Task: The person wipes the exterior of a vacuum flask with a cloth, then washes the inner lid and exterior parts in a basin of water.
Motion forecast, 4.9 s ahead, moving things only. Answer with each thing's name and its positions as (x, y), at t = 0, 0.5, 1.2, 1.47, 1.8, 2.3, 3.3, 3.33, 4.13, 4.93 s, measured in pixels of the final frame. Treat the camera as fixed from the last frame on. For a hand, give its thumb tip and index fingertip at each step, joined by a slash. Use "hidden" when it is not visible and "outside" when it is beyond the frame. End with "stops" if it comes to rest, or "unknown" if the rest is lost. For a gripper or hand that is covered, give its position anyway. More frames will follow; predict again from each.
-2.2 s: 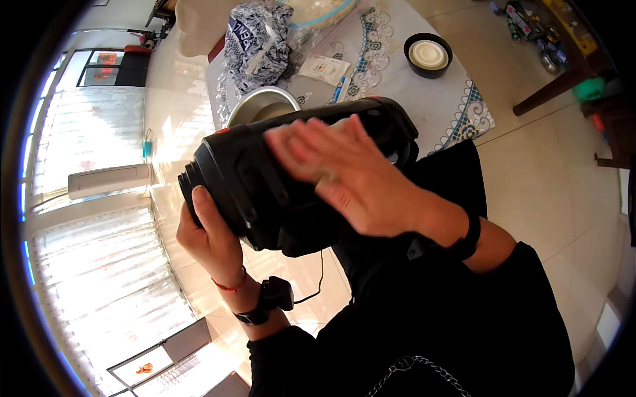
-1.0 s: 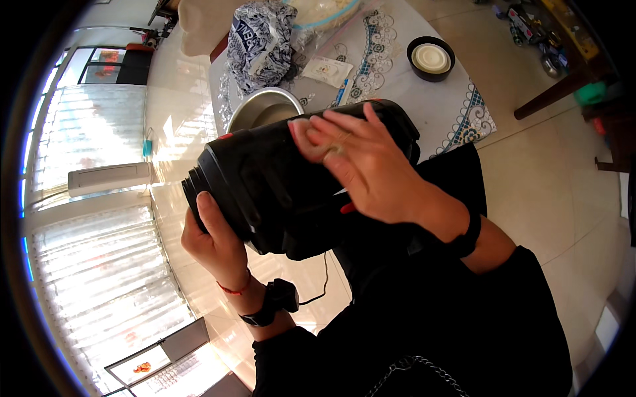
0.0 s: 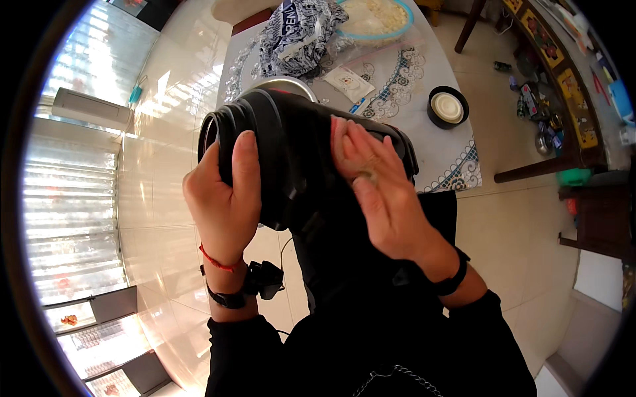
black vacuum flask with red trim: (308, 159) (301, 152) (314, 172) (295, 189) (298, 214) (311, 219) (317, 173) (320, 168) (405, 96) (338, 111)
pinkish-brown cloth: (345, 149) (347, 141) (400, 130) (388, 138) (406, 146) (378, 144) (453, 151) (459, 153) hidden (352, 54)
left hand: (242, 134)/(241, 168) (256, 125)/(249, 153) (232, 174)/(235, 172) (218, 237)/(207, 203) (229, 280)/(212, 241) (255, 290)/(236, 246) (229, 158)/(234, 157) (235, 141)/(239, 143) (441, 22)/(404, 18) (281, 123)/(318, 109)
right hand: (370, 171)/(356, 136) (370, 164)/(355, 125) (398, 140)/(386, 127) (404, 148)/(395, 136) (403, 153)/(394, 139) (377, 169)/(359, 148) (472, 144)/(454, 129) (479, 145)/(459, 129) (440, 91)/(447, 72) (380, 50)/(305, 48)

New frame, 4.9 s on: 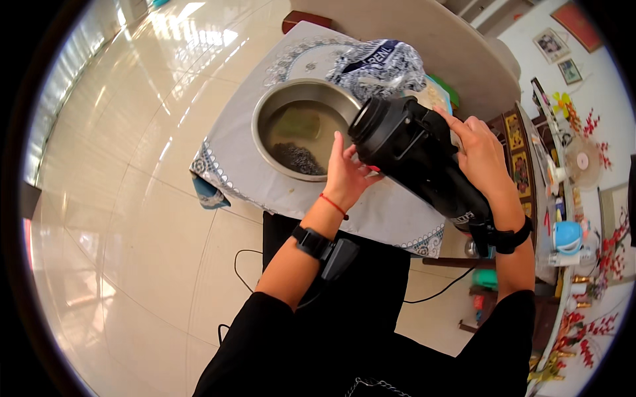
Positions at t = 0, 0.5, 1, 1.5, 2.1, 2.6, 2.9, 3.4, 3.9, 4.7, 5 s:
black vacuum flask with red trim: (422, 164) (412, 149) (419, 140) (421, 142) (447, 148) (446, 151) (448, 156) stops
pinkish-brown cloth: (456, 139) (415, 112) (396, 104) hidden hidden hidden (474, 209) (336, 144) (325, 170) (318, 147) (313, 145)
stainless steel basin: (306, 129) (306, 129) (306, 129) (306, 129) (306, 129) (306, 129) (310, 128) (316, 142) (311, 145) stops
left hand: (346, 132)/(375, 143) (350, 140)/(381, 134) (345, 142)/(377, 134) (351, 94)/(377, 122) (436, 81)/(438, 100) (368, 155)/(351, 138) (314, 182)/(311, 174) (313, 196)/(316, 195) (312, 171)/(324, 161) (327, 139)/(315, 145) (324, 118)/(323, 132)
right hand: (467, 147)/(438, 111) (426, 109)/(403, 99) (399, 101)/(384, 93) (463, 129)/(446, 95) (470, 166)/(481, 157) (467, 171)/(482, 167) (461, 195)/(479, 194) (327, 156)/(337, 126) (326, 198)/(320, 177) (329, 135)/(318, 148) (330, 119)/(314, 132)

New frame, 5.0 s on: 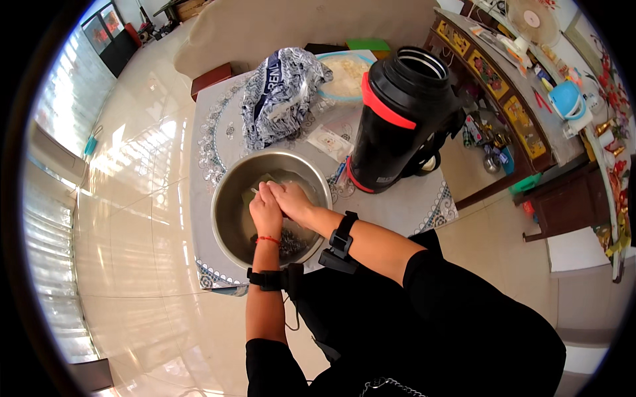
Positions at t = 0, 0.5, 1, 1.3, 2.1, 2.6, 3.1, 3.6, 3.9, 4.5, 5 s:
pinkish-brown cloth: (277, 203) (272, 203) (277, 179) (278, 180) (282, 182) (280, 205) (280, 206) (278, 204) (269, 214) (282, 224) (282, 205)
left hand: (262, 182)/(273, 190) (282, 212)/(268, 211) (281, 188)/(282, 194) (286, 183)/(290, 192) (287, 187)/(286, 193) (259, 180)/(279, 183) (268, 175)/(275, 175) (266, 188)/(275, 187) (256, 179)/(273, 177) (265, 199)/(275, 195) (249, 200)/(250, 201)
right hand: (267, 180)/(265, 198) (273, 207)/(287, 206) (274, 169)/(269, 199) (289, 177)/(284, 194) (285, 170)/(277, 194) (266, 178)/(264, 193) (277, 222)/(273, 226) (278, 219)/(283, 221) (262, 215)/(275, 225) (282, 236)/(288, 235) (290, 217)/(287, 202)

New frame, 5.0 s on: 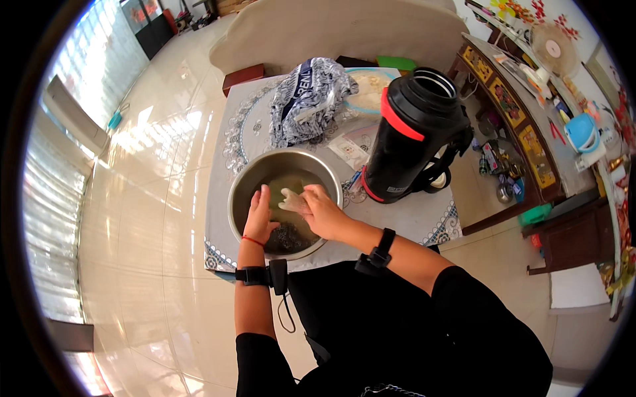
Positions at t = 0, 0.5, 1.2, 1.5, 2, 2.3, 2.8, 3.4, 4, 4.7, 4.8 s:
black vacuum flask with red trim: (409, 137) (409, 137) (378, 137) (372, 147) (375, 146) (371, 149) (378, 129) (375, 148) (379, 140) (386, 138) (391, 138)
pinkish-brown cloth: (293, 202) (468, 177) (421, 182) (385, 200) (465, 118) (441, 125) (399, 146) (442, 130) (425, 141) (418, 147) (433, 148)
left hand: (262, 195)/(263, 196) (338, 158)/(309, 136) (384, 128)/(361, 85) (354, 126)/(350, 104) (404, 188)/(348, 133) (391, 187)/(349, 132) (392, 184)/(383, 135) (385, 186)/(349, 132) (383, 191)/(336, 141) (387, 187)/(357, 135) (387, 188)/(353, 135)
right hand: (299, 215)/(298, 201) (453, 172)/(459, 158) (415, 178)/(420, 156) (378, 214)/(382, 193) (461, 124)/(469, 116) (440, 134)/(445, 121) (378, 182)/(379, 154) (443, 141)/(441, 127) (417, 165)/(418, 137) (413, 173)/(407, 150) (439, 167)/(437, 144)

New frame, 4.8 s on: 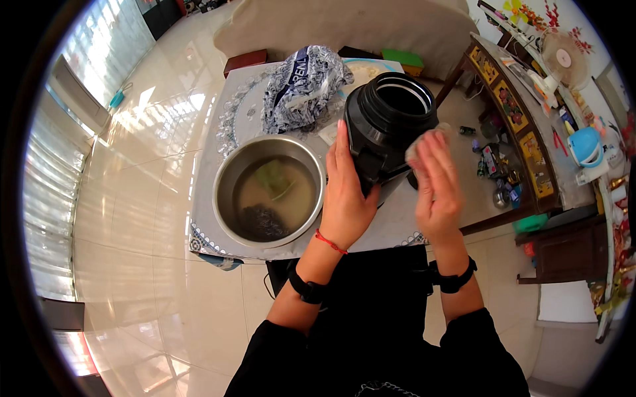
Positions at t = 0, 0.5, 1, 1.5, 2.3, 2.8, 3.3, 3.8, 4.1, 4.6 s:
black vacuum flask with red trim: (388, 131) (387, 144) (380, 148) (395, 133) (375, 171) (380, 139) (377, 148) (374, 148) (376, 141) (373, 146)
pinkish-brown cloth: (425, 144) (372, 121) (368, 104) (442, 82) (427, 94) (412, 156) (433, 105) (433, 108) (395, 169) (415, 124)
left hand: (375, 181)/(343, 123) (379, 186)/(345, 125) (379, 186)/(344, 126) (376, 185)/(344, 127) (371, 182)/(348, 126) (369, 174)/(356, 137) (368, 177)/(346, 139) (367, 177)/(347, 139) (362, 178)/(347, 141) (359, 178)/(344, 141)
right hand: (430, 164)/(430, 140) (383, 124)/(386, 92) (373, 104)/(378, 75) (446, 87)/(438, 61) (367, 137)/(365, 118) (399, 176)/(398, 147) (437, 128)/(440, 104) (429, 138)/(428, 113) (372, 192)/(406, 161) (424, 121)/(403, 107)

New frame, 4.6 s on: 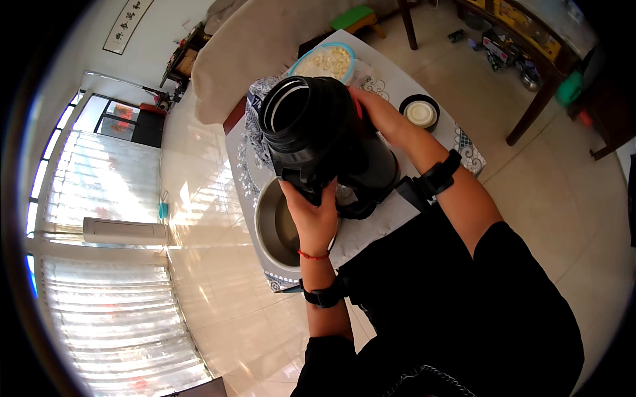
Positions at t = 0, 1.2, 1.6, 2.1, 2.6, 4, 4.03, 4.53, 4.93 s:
black vacuum flask with red trim: (328, 147) (321, 158) (330, 156) (341, 156) (342, 150) (360, 242) (359, 242) (336, 210) (332, 205)
pinkish-brown cloth: (355, 94) (325, 122) (318, 81) (353, 90) (341, 94) (296, 217) (295, 215) (384, 198) (332, 147)
left hand: (334, 182)/(302, 161) (314, 191)/(297, 167) (316, 192)/(300, 169) (330, 170)/(256, 130) (350, 144)/(284, 110) (397, 276)/(301, 222) (397, 275)/(300, 221) (378, 258)/(271, 203) (375, 242)/(267, 192)
right hand: (356, 88)/(336, 88) (344, 123)/(333, 108) (331, 75)/(323, 88) (364, 112)/(359, 99) (345, 98)/(337, 94) (310, 206)/(302, 215) (309, 204)/(301, 212) (410, 216)/(388, 194) (354, 172)/(329, 153)

